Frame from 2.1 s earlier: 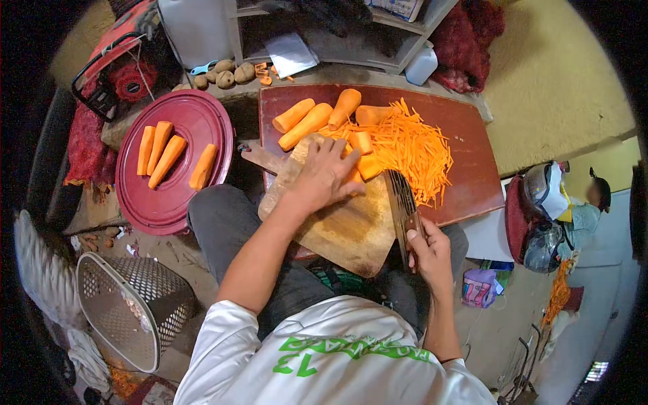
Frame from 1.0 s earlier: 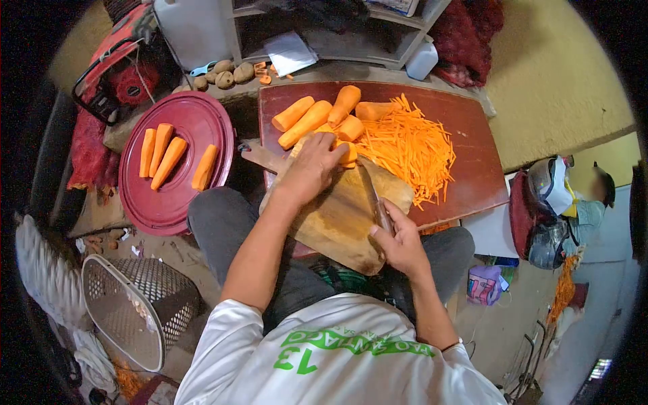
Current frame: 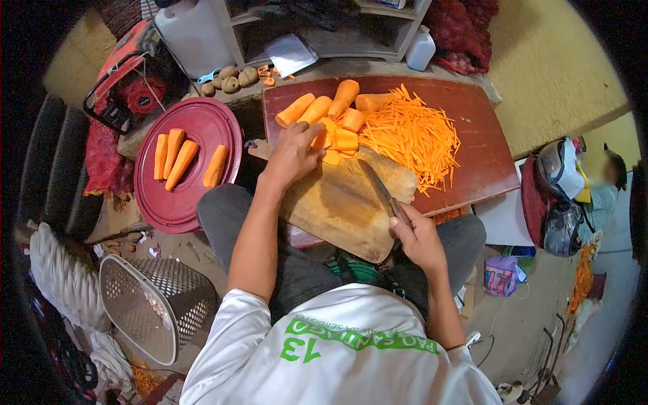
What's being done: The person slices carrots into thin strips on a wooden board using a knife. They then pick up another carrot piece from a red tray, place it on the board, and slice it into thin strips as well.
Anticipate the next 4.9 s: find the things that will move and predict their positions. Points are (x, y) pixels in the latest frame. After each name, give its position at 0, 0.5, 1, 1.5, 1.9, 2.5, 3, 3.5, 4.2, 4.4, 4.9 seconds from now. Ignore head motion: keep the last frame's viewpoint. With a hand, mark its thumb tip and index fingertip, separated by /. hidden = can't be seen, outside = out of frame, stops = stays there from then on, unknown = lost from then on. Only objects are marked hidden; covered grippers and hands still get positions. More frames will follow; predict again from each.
striped-blade kitchen knife: (385, 196) (389, 202) (383, 231) (386, 228) (380, 219) (369, 207) (368, 207) (367, 208) (380, 227) (360, 203) (361, 203)
carrot slab: (318, 139) (349, 195) (359, 207) (360, 207) (360, 206) (360, 202) (360, 203) (360, 203) (361, 207) (357, 199) (356, 202)
left hand: (320, 153)/(320, 127) (349, 211)/(348, 192) (361, 226)/(359, 208) (362, 228)/(361, 210) (359, 231)/(362, 210) (361, 228)/(365, 211) (354, 234)/(365, 211) (357, 231)/(364, 214) (357, 238)/(360, 226) (358, 238)/(360, 228) (350, 242)/(351, 233)
right hand: (392, 221)/(391, 204) (396, 225)/(396, 210) (395, 261)/(396, 238) (395, 260)/(397, 235) (391, 248)/(389, 225) (381, 231)/(380, 210) (379, 232)/(380, 214) (377, 233)/(376, 212) (389, 250)/(388, 233) (373, 225)/(371, 207) (371, 228)/(372, 212)

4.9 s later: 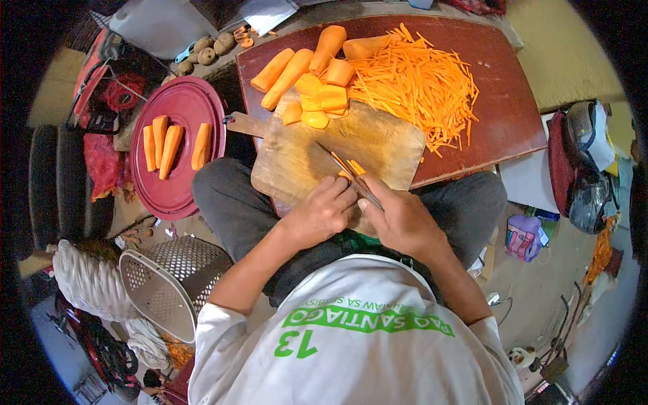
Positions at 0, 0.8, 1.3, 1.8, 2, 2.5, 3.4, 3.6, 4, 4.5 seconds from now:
striped-blade kitchen knife: (351, 176) (368, 202) (355, 196) (351, 192) (353, 190) (357, 195) (344, 192) (357, 198) (358, 204) (357, 184)
carrot slab: (349, 171) (356, 177) (354, 178) (351, 177) (351, 176) (352, 175) (349, 177) (351, 178) (352, 181) (349, 186)
left hand: (344, 218)/(346, 208) (342, 217)/(348, 202) (341, 218)/(345, 202) (342, 214)/(347, 197) (341, 214)/(348, 196) (341, 214)/(345, 195) (338, 214)/(340, 199) (337, 214)/(339, 197) (338, 214)/(340, 194) (338, 210)/(343, 192)
right hand: (364, 207)/(365, 186) (379, 233)/(375, 210) (372, 230)/(371, 205) (365, 222)/(367, 204) (366, 220)/(367, 199) (371, 224)/(370, 203) (360, 219)/(358, 195) (370, 224)/(369, 202) (373, 232)/(372, 214) (372, 213)/(367, 184)

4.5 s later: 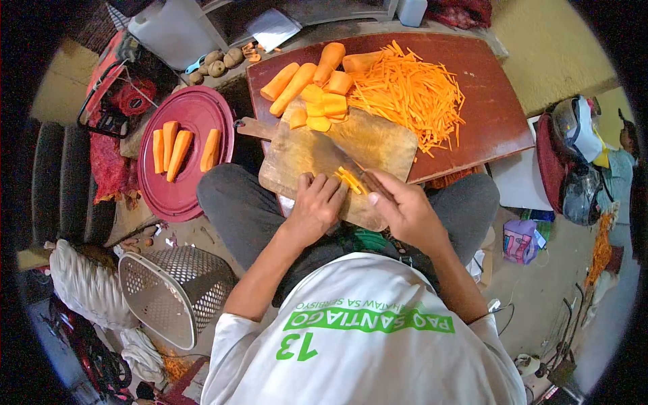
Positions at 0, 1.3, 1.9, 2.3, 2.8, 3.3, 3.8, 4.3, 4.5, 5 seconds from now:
striped-blade kitchen knife: (358, 172) (410, 152) (449, 97) (453, 98) (447, 105) (387, 193) (415, 134) (394, 150) (388, 152) (396, 148)
carrot slab: (350, 180) (394, 130) hidden hidden hidden hidden hidden hidden hidden hidden
left hand: (341, 204)/(345, 185) (377, 138)/(391, 123) (406, 88)/(425, 75) (414, 106)/(433, 96) (361, 150)/(367, 135) (327, 131)/(327, 115) (317, 135)/(316, 124) (324, 136)/(323, 129) (323, 141)/(325, 130) (323, 139)/(326, 117)
right hand: (372, 197)/(367, 173) (433, 150)/(412, 150) (458, 106)/(448, 100) (461, 107)/(451, 102) (459, 112)/(448, 106) (406, 216)/(397, 196) (426, 150)/(422, 138) (406, 177)/(405, 158) (404, 177)/(402, 159) (412, 172)/(413, 152)

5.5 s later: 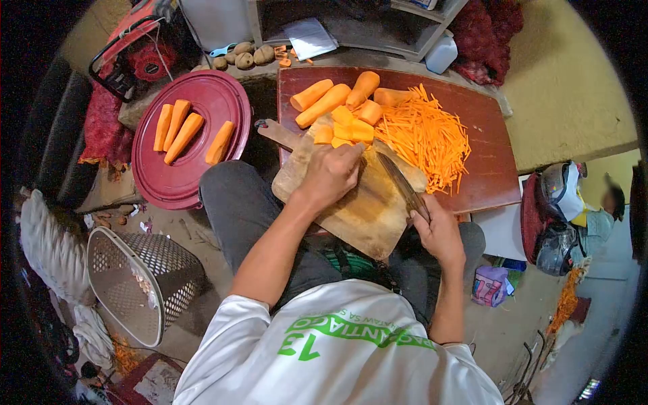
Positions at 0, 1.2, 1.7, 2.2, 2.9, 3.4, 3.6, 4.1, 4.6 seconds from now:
striped-blade kitchen knife: (404, 186) (404, 191) (399, 203) (390, 229) (388, 221) (389, 223) (372, 200) (374, 203) (378, 209)
carrot slab: (322, 135) hidden (362, 190) (365, 202) (362, 203) (363, 196) stops
left hand: (355, 162)/(361, 148) (334, 172)/(336, 164) (362, 200)/(362, 181) (360, 227)/(373, 206) (355, 227)/(366, 209) (358, 221)/(368, 205) stops
right hand: (415, 214)/(418, 201) (412, 217)/(416, 202) (409, 231)/(409, 213) (397, 263)/(401, 233) (397, 250)/(396, 224) (400, 253)/(399, 229) (384, 226)/(382, 203) (382, 227)/(382, 202) (389, 234)/(387, 208)

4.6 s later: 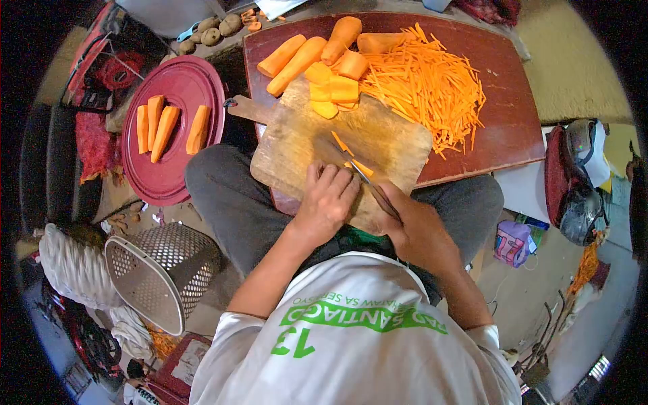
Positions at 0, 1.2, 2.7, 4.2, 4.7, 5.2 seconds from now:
left hand: (353, 199)/(356, 180) (351, 197)/(356, 179) (348, 199)/(352, 184) (350, 208)/(354, 193) stops
right hand: (382, 214)/(379, 182) (375, 210)/(376, 178) (375, 217)/(375, 186) (370, 209)/(371, 185) (374, 212)/(372, 188) (381, 224)/(379, 197)

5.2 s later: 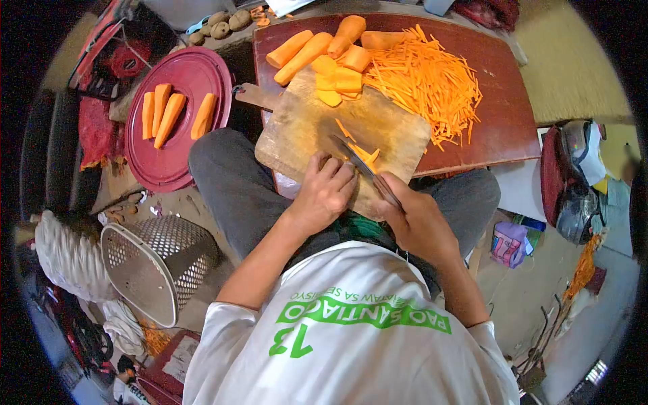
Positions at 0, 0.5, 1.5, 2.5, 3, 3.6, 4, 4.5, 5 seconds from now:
striped-blade kitchen knife: (372, 176) (371, 182) (374, 161) (366, 192) (427, 120) (401, 149) (395, 158) (376, 158) (357, 154)
left hand: (352, 192)/(354, 178) (349, 194)/(350, 181) (337, 177)/(344, 160) (319, 148)/(315, 147) (338, 161)/(338, 160) (340, 164)/(343, 156) (345, 163)/(346, 155) (337, 160)/(338, 154) (324, 155)/(325, 152)
right hand: (382, 204)/(380, 178) (383, 210)/(383, 187) (392, 196)/(391, 165) (384, 223)/(381, 197) (438, 145)/(438, 123) (418, 184)/(418, 161) (407, 189)/(405, 166) (370, 204)/(375, 173) (337, 208)/(350, 173)

